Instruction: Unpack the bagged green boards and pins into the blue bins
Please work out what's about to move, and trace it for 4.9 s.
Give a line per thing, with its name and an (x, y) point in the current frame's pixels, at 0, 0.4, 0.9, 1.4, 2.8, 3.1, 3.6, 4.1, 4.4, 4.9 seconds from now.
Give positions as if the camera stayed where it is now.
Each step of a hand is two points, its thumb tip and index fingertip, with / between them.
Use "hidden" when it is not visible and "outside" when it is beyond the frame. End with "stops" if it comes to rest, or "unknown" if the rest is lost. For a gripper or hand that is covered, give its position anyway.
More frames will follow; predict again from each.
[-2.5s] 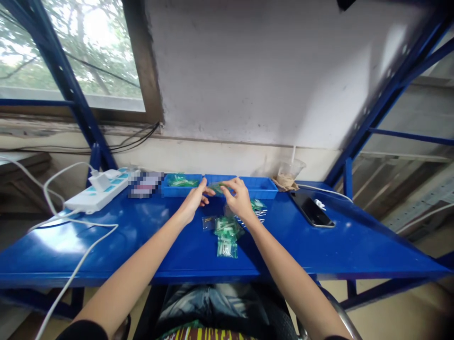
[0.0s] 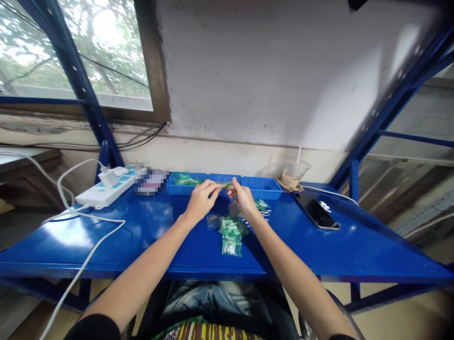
bag of green boards: (225, 186) (214, 189) (193, 178) (184, 180) stops
clear bag of pins: (214, 221) (214, 221) (214, 220) (213, 204) (218, 189) (220, 187) (222, 188) (218, 185) (225, 187) (218, 190)
left hand: (220, 189)/(224, 188) (212, 180)/(217, 189) (190, 174)/(193, 169) (208, 184)/(208, 181) (215, 182)/(221, 193) (218, 188)/(220, 187) (219, 187)/(223, 193) (214, 184)/(217, 184) (224, 193)/(226, 195) (215, 188)/(218, 192)
right hand: (232, 181)/(226, 191) (226, 191)/(217, 186) (214, 223)/(209, 207) (216, 207)/(215, 204) (224, 190)/(219, 189) (224, 187)/(219, 191) (224, 190)/(219, 189) (224, 188)/(221, 190) (229, 184)/(225, 193) (222, 191)/(216, 191)

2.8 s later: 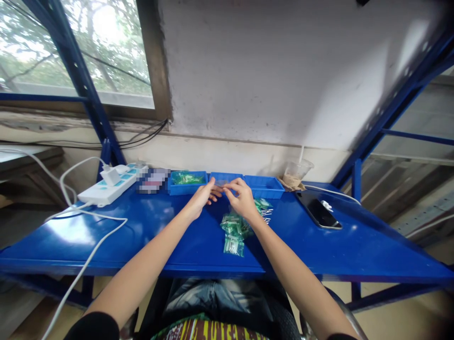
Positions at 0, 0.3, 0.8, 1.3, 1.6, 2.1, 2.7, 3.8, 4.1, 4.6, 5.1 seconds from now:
clear bag of pins: hidden hidden hidden hidden hidden hidden hidden (231, 205) (230, 204) (228, 197) (223, 184)
left hand: (217, 180)/(223, 192) (220, 186)/(222, 185) (221, 185)/(225, 191) (216, 182)/(219, 183) (226, 192)/(228, 193) (217, 186)/(220, 191) (224, 195)/(231, 195) (224, 205)/(225, 206) (224, 205)/(224, 206) (225, 192)/(224, 205) (221, 187)/(221, 189)
right hand: (226, 188)/(221, 188) (226, 185)/(221, 189) (226, 188)/(221, 187) (226, 186)/(223, 188) (231, 183)/(227, 191) (224, 190)/(218, 189) (227, 187)/(226, 187) (236, 204)/(231, 196) (235, 206)/(229, 200) (230, 192)/(225, 189) (229, 192)/(222, 191)

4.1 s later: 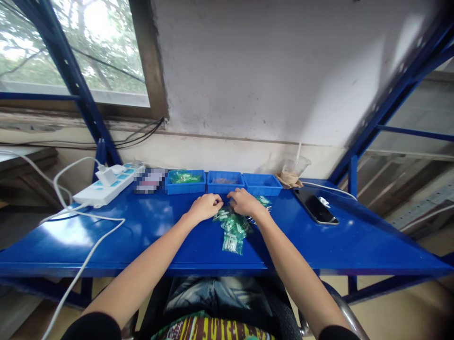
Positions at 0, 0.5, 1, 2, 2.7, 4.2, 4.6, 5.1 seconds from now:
clear bag of pins: (228, 202) (226, 195) (220, 182) (223, 185) (217, 186) hidden hidden hidden
left hand: (222, 203)/(223, 205) (223, 190)/(222, 203) (219, 185)/(219, 187) (219, 186)/(220, 187) (214, 179)/(218, 189) (216, 187)/(218, 186) (221, 189)/(223, 189) (217, 180)/(220, 188)
right hand: (234, 204)/(227, 198) (228, 190)/(223, 188) (227, 190)/(220, 189) (228, 188)/(220, 185) (223, 189)/(216, 187) (230, 180)/(230, 195) (227, 183)/(228, 190) (222, 188)/(219, 187)

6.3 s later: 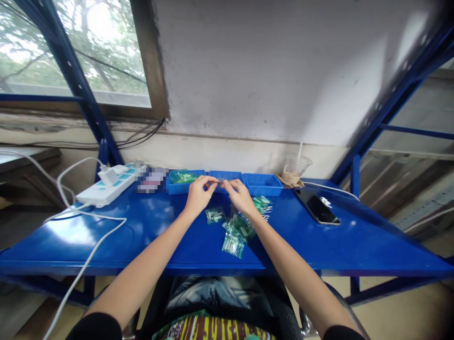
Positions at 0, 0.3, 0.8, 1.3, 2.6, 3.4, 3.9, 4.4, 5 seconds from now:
clear bag of pins: (221, 183) (226, 186) (234, 174) (225, 180) hidden hidden hidden hidden hidden
clear bag of pins: hidden hidden hidden (225, 200) (222, 186) (219, 186) (225, 185) (217, 181) (225, 186)
left hand: (217, 184)/(219, 183) (221, 190)/(226, 187) (236, 207)/(238, 202) (223, 208)/(220, 207) (219, 187)/(221, 185) (217, 187)/(220, 185) (218, 190)/(224, 189) (216, 183)/(216, 183) (221, 189)/(226, 190)
right hand: (225, 182)/(220, 188) (229, 181)/(229, 188) (239, 178)/(237, 176) (227, 201)/(228, 197) (226, 185)/(224, 192) (227, 190)/(220, 187) (226, 183)/(227, 188) (222, 192)/(218, 192) (228, 181)/(230, 188)

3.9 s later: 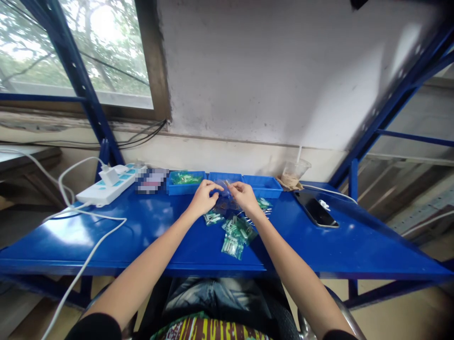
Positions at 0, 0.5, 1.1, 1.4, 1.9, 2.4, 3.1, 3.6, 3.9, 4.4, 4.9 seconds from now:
clear bag of pins: (226, 187) (218, 183) (225, 187) (249, 176) (230, 181) hidden hidden hidden hidden hidden hidden
clear bag of pins: (221, 208) (221, 208) (221, 208) (221, 208) (220, 200) (226, 190) (224, 190) (216, 190) (216, 190) (232, 182) (224, 182)
left hand: (218, 192)/(224, 191) (217, 184)/(217, 185) (221, 190)/(227, 192) (222, 197)/(223, 195) (220, 203)/(218, 201) (215, 192)/(222, 192) (219, 187)/(223, 188) (215, 180)/(219, 191) (216, 184)/(217, 185) (220, 194)/(224, 193) (217, 204)/(218, 203)
right hand: (227, 185)/(227, 190) (222, 193)/(219, 193) (228, 182)/(230, 189) (254, 170)/(255, 180) (233, 180)/(234, 181) (227, 184)/(230, 190) (227, 184)/(224, 194) (222, 193)/(217, 189) (223, 192)/(216, 188) (239, 178)/(237, 183) (228, 189)/(228, 187)

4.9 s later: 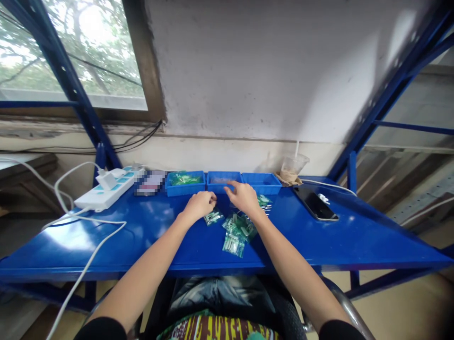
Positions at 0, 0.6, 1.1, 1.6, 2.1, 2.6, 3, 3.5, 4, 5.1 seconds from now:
clear bag of pins: (216, 203) (222, 187) (215, 188) (223, 187) (215, 187) (228, 184) (242, 170) (225, 180) (225, 180) hidden
bag of green boards: (213, 217) (213, 217) (213, 217) (213, 217) (213, 217) (213, 217) (213, 217) (209, 215) (219, 193) (226, 189)
left hand: (217, 203)/(218, 202) (221, 190)/(222, 191) (215, 181)/(217, 186) (219, 194)/(226, 192) (216, 185)/(217, 186) (219, 186)/(222, 185) (217, 184)/(219, 182) (217, 183)/(217, 185) (216, 186)/(215, 194) (223, 194)/(226, 190)
right hand: (227, 188)/(227, 186) (227, 184)/(227, 182) (221, 192)/(215, 186) (227, 184)/(226, 184) (219, 190)/(215, 190) (235, 180)/(233, 182) (247, 172)/(245, 169) (213, 219)/(210, 204) (226, 197)/(221, 189) (227, 185)/(225, 188)

